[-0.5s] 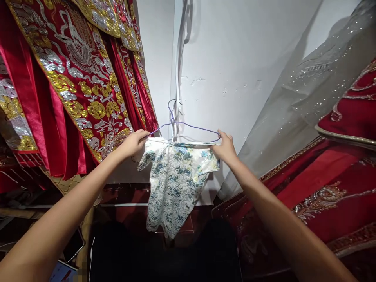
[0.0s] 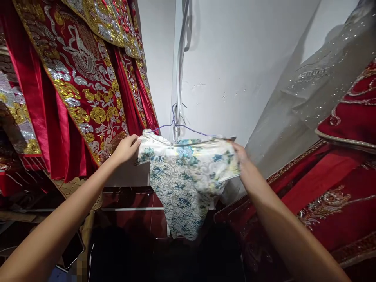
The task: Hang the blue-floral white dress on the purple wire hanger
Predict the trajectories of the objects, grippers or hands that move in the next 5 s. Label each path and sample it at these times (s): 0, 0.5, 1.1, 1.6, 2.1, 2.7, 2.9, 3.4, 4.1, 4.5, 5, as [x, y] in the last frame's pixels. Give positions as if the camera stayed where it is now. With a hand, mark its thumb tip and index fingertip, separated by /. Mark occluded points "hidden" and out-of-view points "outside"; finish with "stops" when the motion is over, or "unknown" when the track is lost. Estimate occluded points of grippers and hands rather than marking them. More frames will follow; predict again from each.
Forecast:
blue-floral white dress: [184, 180] [179, 182] [169, 219] [126, 229] [167, 180] [174, 183] [175, 185] [179, 181] [181, 178] [184, 178] [179, 181]
purple wire hanger: [178, 131] [174, 131] [138, 156] [160, 162] [182, 139] stops
left hand: [142, 141]/[143, 142] [148, 139]/[150, 140] [148, 141]/[150, 149] [181, 156]/[187, 151] unknown
right hand: [218, 145]/[212, 147] [219, 151]/[203, 146] [179, 199]/[166, 188] [176, 177]/[184, 149] [194, 153]/[202, 130] [178, 206]/[180, 212] [182, 203]/[191, 215] [178, 215]/[182, 219] [180, 214]/[190, 220] [172, 230]/[183, 241] [188, 153]/[185, 143]

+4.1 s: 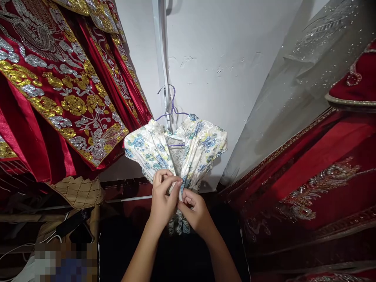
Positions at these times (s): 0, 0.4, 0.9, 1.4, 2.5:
blue-floral white dress: [176, 166] [177, 166] [170, 171] [172, 165] [191, 175]
left hand: [179, 183]/[182, 182] [167, 116]/[167, 118] [168, 130]/[169, 129] [168, 148]/[172, 144] [170, 153]/[164, 142]
right hand: [177, 202]/[187, 207] [169, 219]/[181, 228] [179, 138]/[175, 128] [173, 139]/[170, 141] [261, 151]/[263, 160]

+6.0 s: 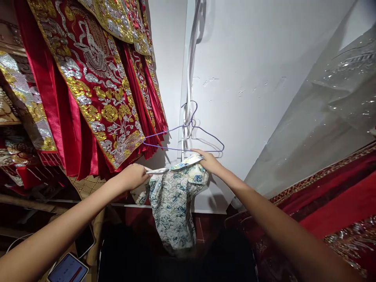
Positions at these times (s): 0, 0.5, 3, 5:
blue-floral white dress: [175, 200] [185, 181] [174, 232] [178, 178]
purple wire hanger: [186, 138] [202, 138] [166, 163] [179, 138]
left hand: [152, 174]/[142, 180] [157, 159]/[155, 162] [183, 160]/[185, 154] [180, 145]/[181, 137]
right hand: [200, 161]/[191, 150] [218, 166]/[211, 161] unknown

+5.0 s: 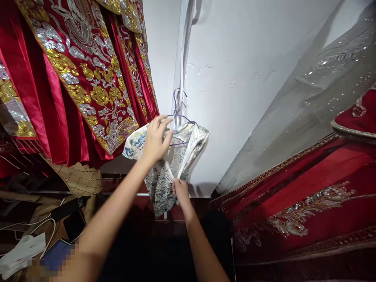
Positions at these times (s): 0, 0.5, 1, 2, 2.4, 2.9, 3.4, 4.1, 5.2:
blue-floral white dress: [169, 166] [172, 170] [175, 170] [170, 169] [172, 170] [174, 169] [173, 167] [172, 166] [180, 188]
left hand: [172, 134]/[174, 126] [170, 192]/[171, 184] [173, 191]/[174, 190] [172, 191]/[174, 190] [170, 190]/[172, 190] [169, 191]/[171, 191] [175, 193]/[176, 195] [178, 126]/[180, 128] [169, 161]/[172, 164]
right hand: [175, 180]/[173, 189] [171, 185]/[171, 199] [173, 190]/[170, 198] [175, 186]/[170, 192] [174, 179]/[169, 182] [173, 155]/[168, 159] [180, 127]/[175, 133] [182, 132]/[177, 137] [181, 167]/[178, 170]

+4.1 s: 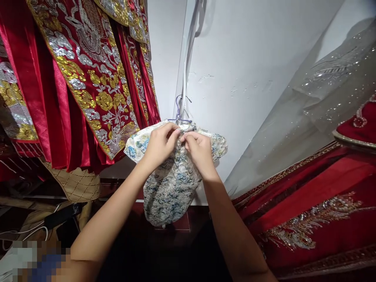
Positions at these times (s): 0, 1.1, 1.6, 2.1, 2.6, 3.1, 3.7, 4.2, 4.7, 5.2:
blue-floral white dress: [175, 172] [182, 195] [171, 215] [173, 233] [164, 192] [165, 182] [171, 180] [182, 174] [179, 179] [178, 190]
purple wire hanger: [179, 121] [179, 121] [179, 121] [179, 121] [179, 121] [179, 121] [187, 133] [180, 123] [177, 124] [151, 140]
left hand: [181, 132]/[183, 133] [171, 166]/[174, 170] [184, 188]/[187, 187] [162, 212]/[154, 222] [142, 176]/[140, 179] [142, 157]/[142, 158] [150, 134]/[157, 130] [149, 126]/[148, 124] [150, 129]/[153, 129] [158, 129]/[159, 130]
right hand: [185, 138]/[180, 143] [183, 173]/[179, 176] unknown

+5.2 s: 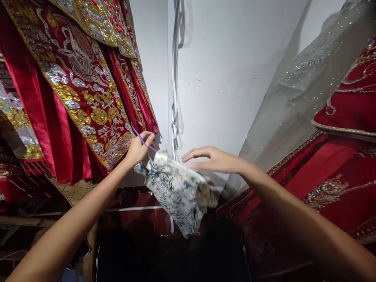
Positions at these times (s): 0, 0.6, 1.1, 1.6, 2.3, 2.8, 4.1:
blue-floral white dress: [177, 192] [137, 211] [169, 182] [170, 181] [177, 180] [184, 179] [184, 177]
purple wire hanger: [148, 146] [156, 158] [178, 136] stops
left hand: [154, 136]/[155, 136] [176, 132]/[184, 132] [149, 167]/[147, 165] [157, 188]/[156, 184] [166, 195]/[162, 188] [191, 195]/[191, 194] [190, 195]/[196, 194]
right hand: [194, 163]/[184, 156] [187, 169]/[184, 145] [198, 151]/[199, 127] [182, 194]/[181, 192] [187, 193]/[189, 205] [194, 196]/[196, 198] [190, 201]/[196, 207]

